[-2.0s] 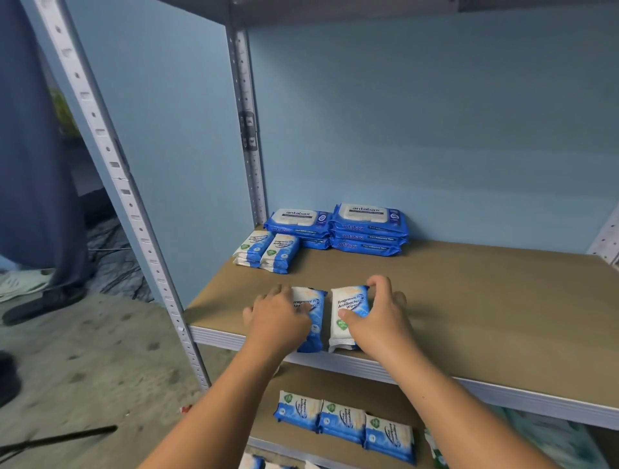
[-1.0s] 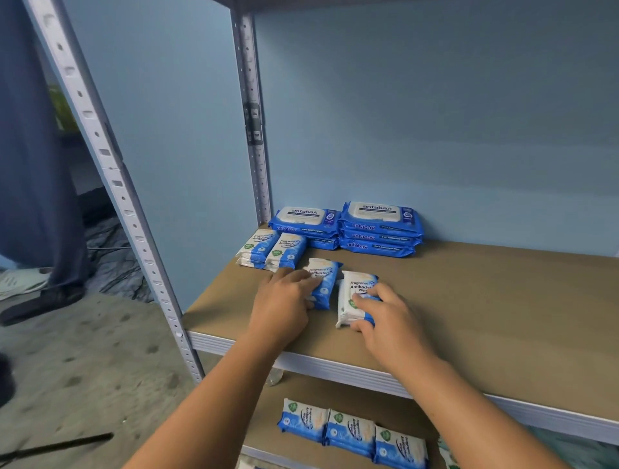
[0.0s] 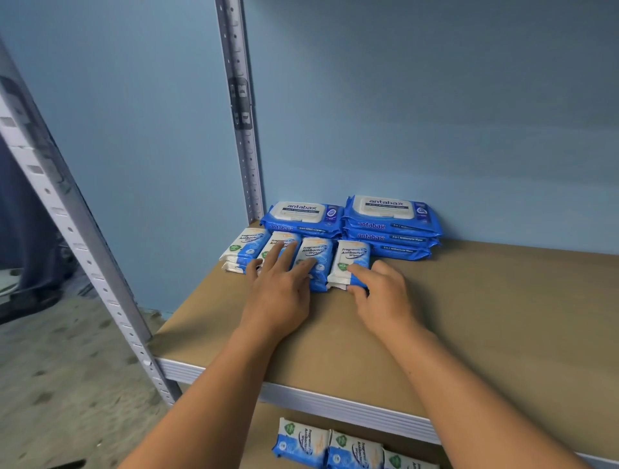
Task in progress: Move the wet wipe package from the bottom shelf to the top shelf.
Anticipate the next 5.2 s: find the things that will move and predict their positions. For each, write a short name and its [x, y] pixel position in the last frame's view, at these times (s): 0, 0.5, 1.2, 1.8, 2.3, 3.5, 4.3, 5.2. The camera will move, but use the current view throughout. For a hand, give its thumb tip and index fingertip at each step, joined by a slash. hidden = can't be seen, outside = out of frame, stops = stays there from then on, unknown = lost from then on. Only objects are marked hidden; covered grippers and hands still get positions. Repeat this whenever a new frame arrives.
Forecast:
blue and white wipe packs: hidden hidden outside outside outside outside outside [405, 351]
blue and white wipe packs: hidden hidden outside outside outside outside outside [472, 363]
left hand: [302, 280]/[312, 262] [302, 278]/[313, 253] [238, 316]/[257, 283] outside outside outside outside [416, 340]/[377, 292]
right hand: [351, 289]/[350, 266] [354, 283]/[347, 264] [355, 348]/[342, 325] outside outside outside outside [464, 349]/[478, 338]

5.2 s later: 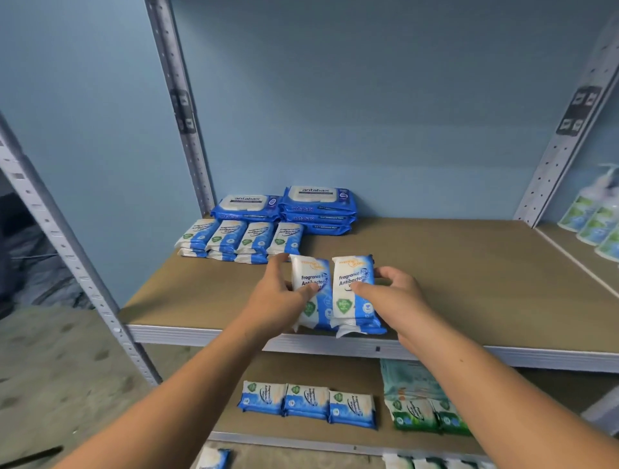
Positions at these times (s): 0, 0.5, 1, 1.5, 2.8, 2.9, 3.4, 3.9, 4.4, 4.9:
blue and white wipe packs: [312, 291] [310, 291] [314, 290] [322, 258] [317, 240] stops
blue and white wipe packs: [354, 292] [350, 294] [349, 293] [351, 276] [345, 244] stops
left hand: [317, 281]/[293, 253] [311, 279]/[303, 257] [309, 306]/[321, 275] [311, 279]/[321, 258] [304, 259]/[307, 247] [304, 257]/[308, 247] [306, 256]/[309, 247] [288, 275]/[293, 252] [212, 350]/[225, 333] [164, 437]/[179, 426]
right hand: [351, 284]/[361, 277] [354, 281]/[357, 266] [349, 296]/[353, 296] [345, 298]/[348, 273] [354, 266]/[353, 245] [354, 264]/[352, 244] [354, 261]/[352, 242] [366, 276]/[357, 250] [330, 355]/[314, 340] [267, 463]/outside

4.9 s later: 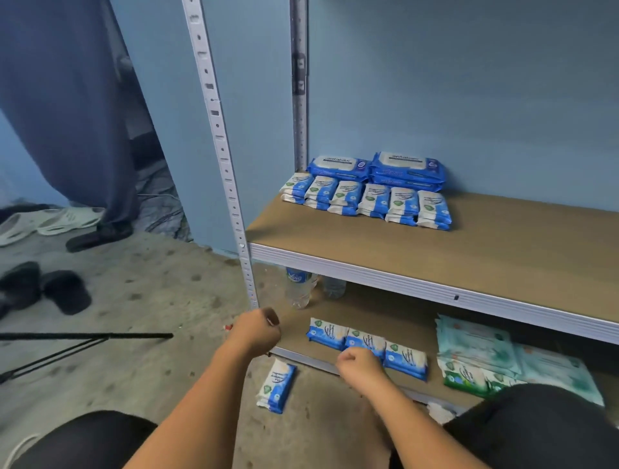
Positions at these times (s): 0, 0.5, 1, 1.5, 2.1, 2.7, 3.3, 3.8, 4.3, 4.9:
blue and white wipe packs: [277, 385] [277, 385] [280, 385] [280, 383] [282, 384] [292, 379] [308, 331] [329, 233] [335, 232] [335, 232]
blue and white wipe packs: [328, 334] [328, 334] [326, 331] [326, 329] [322, 327] [335, 351] [363, 324] [378, 227] [370, 232] [369, 230]
left hand: [273, 328]/[281, 324] [262, 366]/[262, 361] [271, 379]/[270, 380] [270, 379]/[271, 377] [276, 382]/[274, 379] [288, 376]/[275, 349] [305, 326]/[295, 288] [330, 221]/[320, 181] [332, 217]/[324, 194] [346, 247]/[346, 220]
right hand: [346, 366]/[335, 371] [324, 343]/[319, 359] [324, 326]/[315, 343] [323, 325]/[324, 336] [320, 331]/[332, 331] [339, 352]/[350, 325] [368, 325]/[378, 287] [382, 224]/[399, 190] [378, 225]/[389, 203] [369, 253]/[361, 228]

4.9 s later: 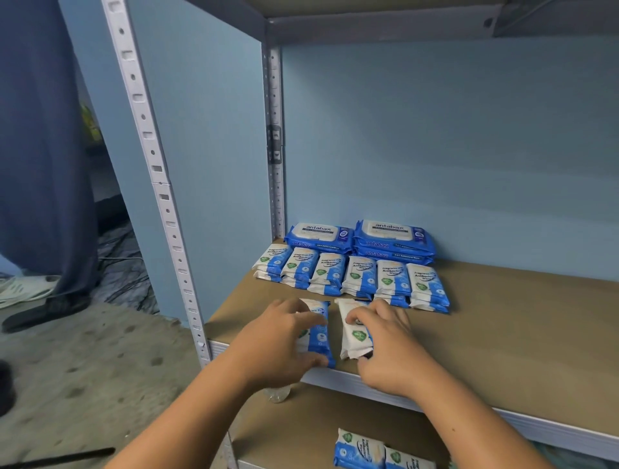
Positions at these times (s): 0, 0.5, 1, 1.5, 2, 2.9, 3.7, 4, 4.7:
blue and white wipe packs: [315, 332] [313, 323] [267, 303] [253, 285] [253, 284] [248, 290] stops
blue and white wipe packs: [357, 328] [354, 323] [300, 311] [281, 299] [280, 298] [282, 291] stops
blue and white wipe packs: [360, 452] [360, 452] [360, 452] [360, 452] [360, 452] [360, 452] [367, 455] [365, 458] outside
blue and white wipe packs: [410, 461] [410, 461] [410, 461] [410, 461] [410, 461] [410, 461] [408, 468] [409, 465] outside
left hand: [329, 352]/[329, 313] [318, 346]/[329, 311] [251, 332]/[273, 298] [251, 314]/[257, 286] [252, 315]/[259, 286] [358, 437]/[374, 422] [357, 436]/[353, 420] [357, 451]/[366, 435] outside/[339, 455]
right hand: [359, 356]/[347, 321] [359, 350]/[345, 315] [296, 335]/[298, 314] [271, 321]/[276, 303] [284, 322]/[280, 292] outside [410, 458]/outside [411, 459]/outside [410, 467]/[426, 444]

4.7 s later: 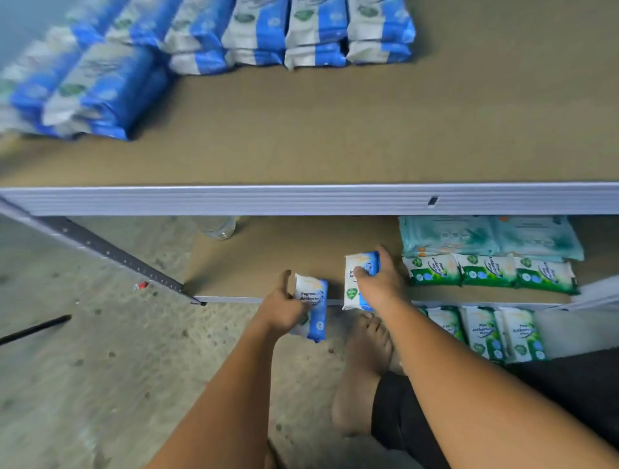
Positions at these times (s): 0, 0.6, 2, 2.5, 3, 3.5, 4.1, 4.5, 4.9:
blue and white wipe packs: [309, 307] [296, 282] [205, 130] [195, 122] [190, 94] [186, 79] [167, 86] stops
blue and white wipe packs: [362, 280] [379, 288] [268, 109] [261, 94] [248, 82] [239, 79] [244, 82] stops
left hand: [310, 304]/[290, 272] [289, 313]/[279, 246] [160, 66]/[152, 40] [183, 147]/[179, 66] [170, 109]/[166, 34] [161, 114]/[163, 39] [283, 215]/[305, 184] [442, 368]/[448, 324] [458, 285]/[429, 252]
right hand: [361, 266]/[379, 242] [367, 267]/[386, 225] [254, 63]/[271, 40] [287, 143]/[256, 87] [266, 124]/[239, 75] [246, 123]/[232, 65] [535, 200]/[496, 181] outside [582, 307]/[561, 311]

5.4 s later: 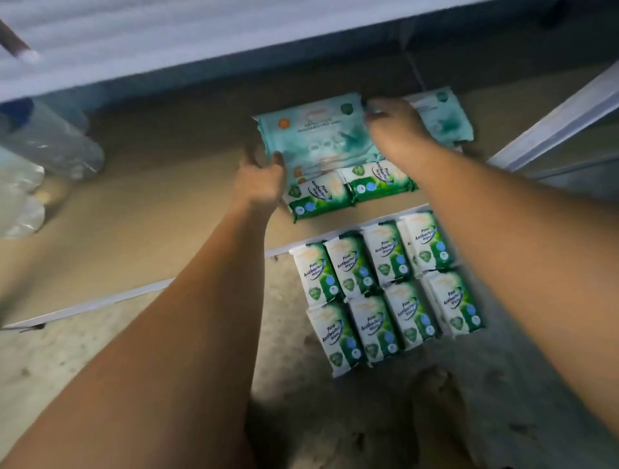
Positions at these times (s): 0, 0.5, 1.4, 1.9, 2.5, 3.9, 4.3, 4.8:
stack of teal wipe packs: [317, 135] [311, 134] [302, 135] [298, 129] [463, 414] hidden hidden hidden
left hand: [279, 148]/[255, 145] [289, 143]/[275, 133] [280, 137]/[252, 120] [254, 113]/[250, 83] [367, 366]/[252, 216] unknown
right hand: [367, 114]/[359, 121] [322, 110]/[344, 111] [308, 120]/[332, 113] [308, 99]/[329, 71] [549, 426]/outside unknown

